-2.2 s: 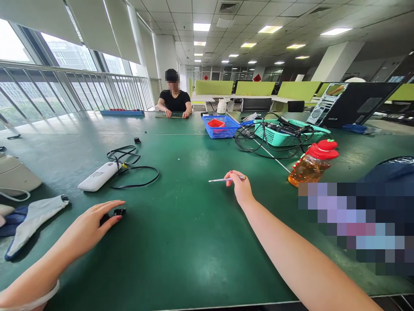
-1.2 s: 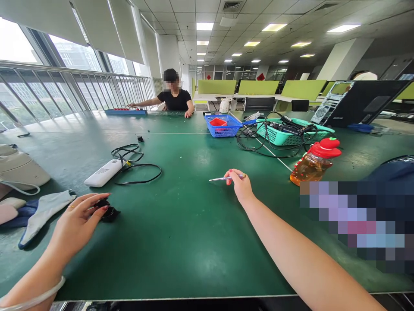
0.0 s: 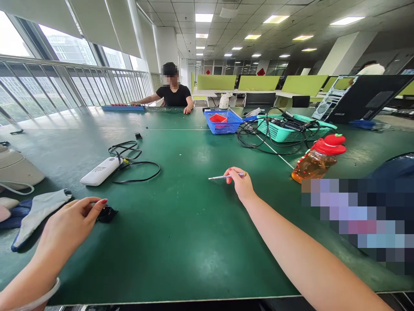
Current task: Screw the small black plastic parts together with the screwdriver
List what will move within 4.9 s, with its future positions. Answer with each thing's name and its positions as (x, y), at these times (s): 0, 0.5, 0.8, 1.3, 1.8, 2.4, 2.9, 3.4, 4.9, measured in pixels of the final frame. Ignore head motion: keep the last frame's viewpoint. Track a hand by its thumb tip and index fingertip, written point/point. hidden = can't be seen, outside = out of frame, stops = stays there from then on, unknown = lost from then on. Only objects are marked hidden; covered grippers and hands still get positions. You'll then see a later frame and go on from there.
slim silver screwdriver: (226, 176) (225, 177) (225, 177) (225, 177) (225, 178) (225, 177) (225, 177) (225, 178) (212, 194)
black plastic housing: (107, 215) (107, 215) (107, 215) (107, 215) (107, 215) (105, 216) (114, 215) (124, 214) (200, 179)
left hand: (104, 200)/(102, 203) (115, 197)/(106, 204) (115, 202)/(110, 205) (93, 207)/(100, 198) (106, 213)/(102, 200) (105, 216)/(103, 207) unknown
right hand: (229, 170)/(225, 178) (228, 170)/(224, 178) (228, 170)/(224, 178) (227, 170)/(224, 179) (227, 170)/(224, 179) (227, 170)/(224, 179) (227, 170)/(224, 179) (225, 170)/(223, 179) (205, 192)/(207, 197)

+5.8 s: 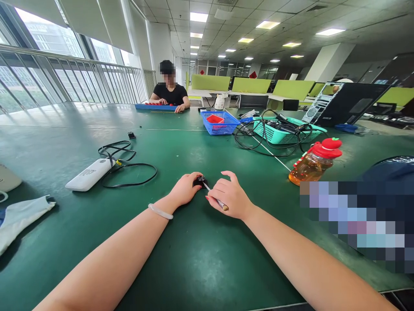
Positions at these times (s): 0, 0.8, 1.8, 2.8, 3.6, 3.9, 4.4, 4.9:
slim silver screwdriver: (215, 196) (227, 181) (221, 187) (222, 189) (226, 181) (236, 176) (237, 178) (234, 180)
black plastic housing: (201, 181) (201, 182) (202, 184) (202, 185) (201, 184) (201, 184) (208, 186) (173, 221)
black plastic frame: hidden hidden hidden hidden (199, 175) (192, 180) hidden hidden
left hand: (200, 186)/(203, 177) (201, 187)/(205, 176) (201, 188)/(205, 177) (203, 190)/(205, 178) (198, 179)/(202, 169) (191, 179)/(194, 174) (216, 191)/(215, 179) (178, 221)/(180, 219)
right hand: (208, 195)/(211, 201) (222, 174)/(223, 187) (214, 184)/(214, 192) (216, 182)/(217, 195) (223, 175)/(220, 185) (235, 166)/(234, 180) (238, 166)/(236, 181) (234, 167)/(233, 182)

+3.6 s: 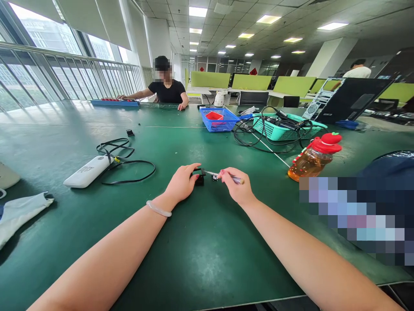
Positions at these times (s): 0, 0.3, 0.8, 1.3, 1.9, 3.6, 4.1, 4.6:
slim silver screwdriver: (224, 176) (234, 172) (235, 174) (232, 175) (231, 175) (229, 176) stops
black plastic housing: (199, 181) (199, 180) (206, 183) (171, 217) (91, 222) hidden (80, 230) (83, 230)
black plastic frame: (197, 171) (191, 176) hidden hidden hidden hidden hidden (81, 221)
left hand: (196, 175)/(201, 165) (189, 175)/(192, 171) (214, 187)/(213, 175) (176, 217)/(178, 215) (99, 223)/(102, 213) unknown
right hand: (221, 170)/(218, 180) (234, 162)/(232, 176) (236, 162)/(234, 177) (232, 163)/(231, 178) (231, 163)/(230, 178) (229, 165)/(227, 179) stops

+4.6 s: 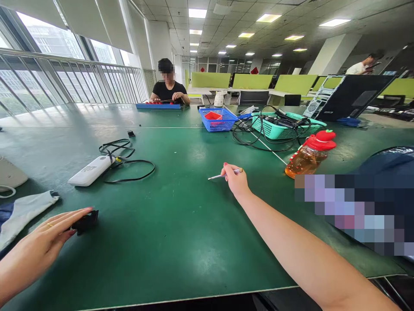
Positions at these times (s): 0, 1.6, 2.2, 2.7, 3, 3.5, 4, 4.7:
slim silver screwdriver: (224, 175) (224, 175) (220, 180) (209, 192) (209, 192) (211, 193) (208, 195) (211, 190)
black plastic housing: (87, 224) hidden (202, 175) stops
right hand: (224, 163)/(224, 177) (223, 164)/(222, 178) (216, 177)/(214, 184) (203, 191)/(205, 195) (203, 192)/(205, 197) (206, 191)/(208, 197) (201, 197)/(205, 199) (204, 189)/(208, 194)

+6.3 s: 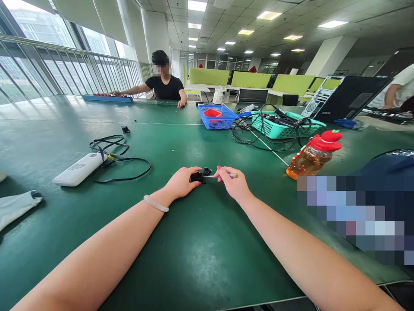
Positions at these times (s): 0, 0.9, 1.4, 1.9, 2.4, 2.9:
slim silver screwdriver: (221, 176) (222, 178) (230, 164) (225, 170) (234, 171) (232, 173)
black plastic housing: (197, 177) (200, 180) (198, 178) (198, 178) (205, 183) (205, 183)
black plastic frame: hidden hidden (191, 167) (185, 172) (179, 177) (179, 178)
left hand: (200, 182)/(202, 170) (202, 186)/(205, 174) (191, 169)/(196, 161) (195, 171)/(195, 169) (215, 189)/(213, 178) (213, 187)/(211, 181)
right hand: (218, 166)/(216, 179) (219, 168)/(216, 182) (227, 161)/(223, 166) (224, 161)/(218, 170) (243, 155)/(232, 172) (238, 157)/(229, 174)

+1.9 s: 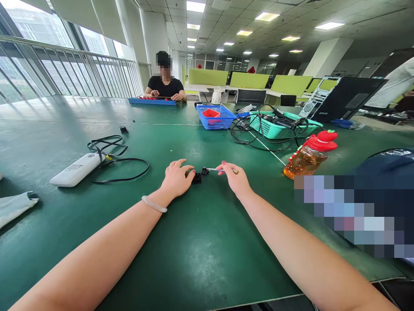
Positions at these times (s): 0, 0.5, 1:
slim silver screwdriver: (223, 170) (232, 172) (229, 173)
black plastic frame: (183, 172) (177, 178) (177, 178)
left hand: (193, 172)/(193, 169) (212, 189)/(211, 178) (211, 187)/(209, 181)
right hand: (222, 161)/(216, 171) (240, 155)/(229, 172) (235, 157)/(227, 174)

